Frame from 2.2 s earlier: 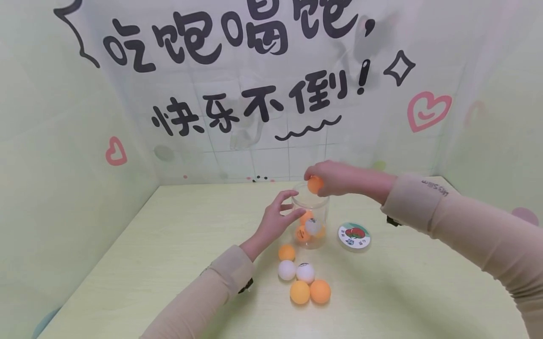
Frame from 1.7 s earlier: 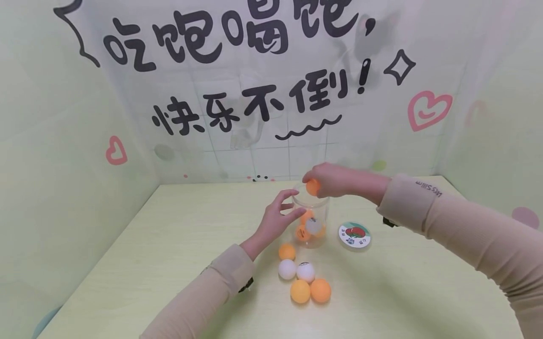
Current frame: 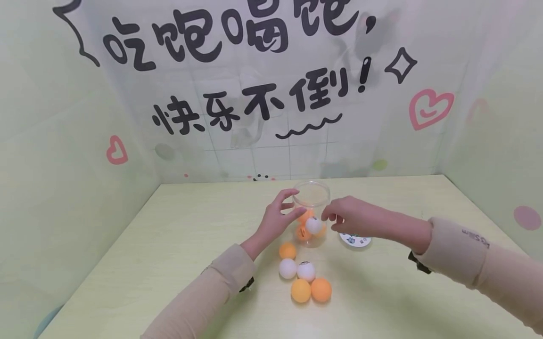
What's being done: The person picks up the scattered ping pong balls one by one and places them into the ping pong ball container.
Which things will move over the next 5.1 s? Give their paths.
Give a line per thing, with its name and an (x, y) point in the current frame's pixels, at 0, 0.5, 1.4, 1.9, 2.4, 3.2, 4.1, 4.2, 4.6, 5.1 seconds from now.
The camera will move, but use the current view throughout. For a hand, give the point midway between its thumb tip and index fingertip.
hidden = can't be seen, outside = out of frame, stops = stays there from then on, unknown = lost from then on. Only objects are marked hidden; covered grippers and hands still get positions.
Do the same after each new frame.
orange ping pong ball: (322, 290) (321, 290) (327, 293) (329, 287) (327, 269) (327, 219) (327, 187) (325, 186) (322, 183) (317, 209)
right hand: (319, 228) (311, 285) (317, 296) (318, 289) (317, 273) (318, 227) (314, 193) (313, 191) stops

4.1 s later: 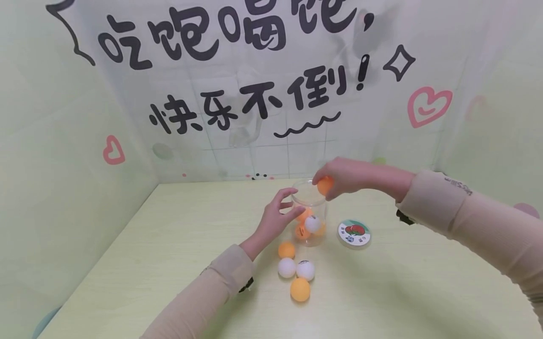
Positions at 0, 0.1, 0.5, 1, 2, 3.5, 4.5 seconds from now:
orange ping pong ball: (326, 186) (324, 185) (321, 182) (316, 209) stops
left hand: (293, 199) (293, 199) (293, 199) (293, 199) (293, 199) (293, 198) (284, 244)

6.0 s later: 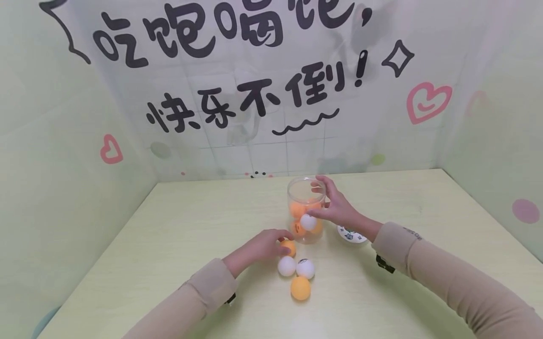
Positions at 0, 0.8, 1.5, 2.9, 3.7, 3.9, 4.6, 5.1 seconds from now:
orange ping pong ball: (288, 248) (282, 243) (270, 215) (272, 176) (294, 178) hidden hidden hidden
left hand: (285, 245) (279, 239) (267, 213) (268, 174) (292, 176) (296, 177) (274, 180) (282, 230)

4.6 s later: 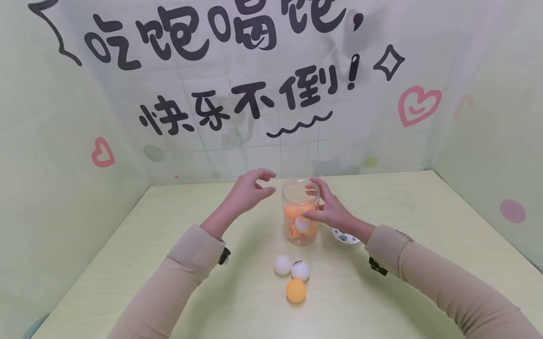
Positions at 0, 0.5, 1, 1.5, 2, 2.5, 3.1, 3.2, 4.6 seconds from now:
white ping pong ball: (283, 265) (283, 265) (283, 264) (281, 261) (278, 259) (271, 242) (264, 220) (263, 217) (271, 183)
left hand: (269, 183) (277, 232) (280, 260) (277, 261) (274, 259) (268, 242) (261, 219) (261, 217) (267, 182)

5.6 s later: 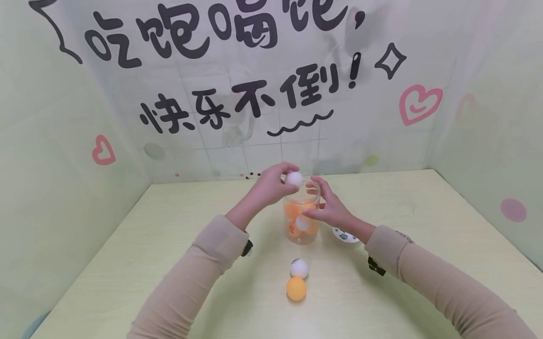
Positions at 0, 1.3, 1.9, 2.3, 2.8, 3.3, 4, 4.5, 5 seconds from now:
white ping pong ball: (294, 180) (299, 194) stops
white ping pong ball with logo: (299, 268) (299, 268) (300, 268) (297, 265) (295, 258) (288, 250) (280, 236) (276, 222) (274, 207)
left hand: (291, 179) (300, 255) (296, 265) (295, 265) (293, 260) (287, 251) (279, 235) (275, 221) (274, 206)

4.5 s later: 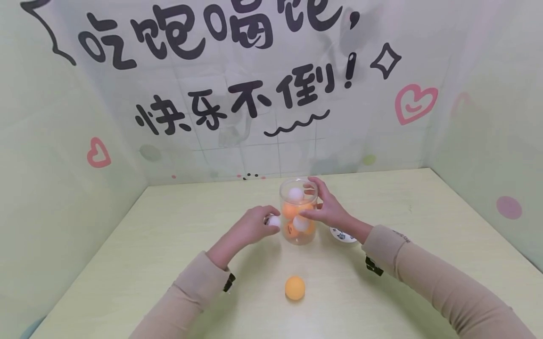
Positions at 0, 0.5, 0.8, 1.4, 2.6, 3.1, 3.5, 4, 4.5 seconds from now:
white ping pong ball with logo: (273, 222) (272, 207) (272, 200) (273, 184) (290, 199) stops
light orange ping pong ball: (294, 288) (294, 288) (294, 288) (294, 288) (294, 288) (294, 288) (295, 288) (293, 286) (290, 275)
left hand: (272, 222) (271, 207) (271, 198) (272, 183) (287, 183) (296, 258) (291, 288) (289, 287) (287, 276)

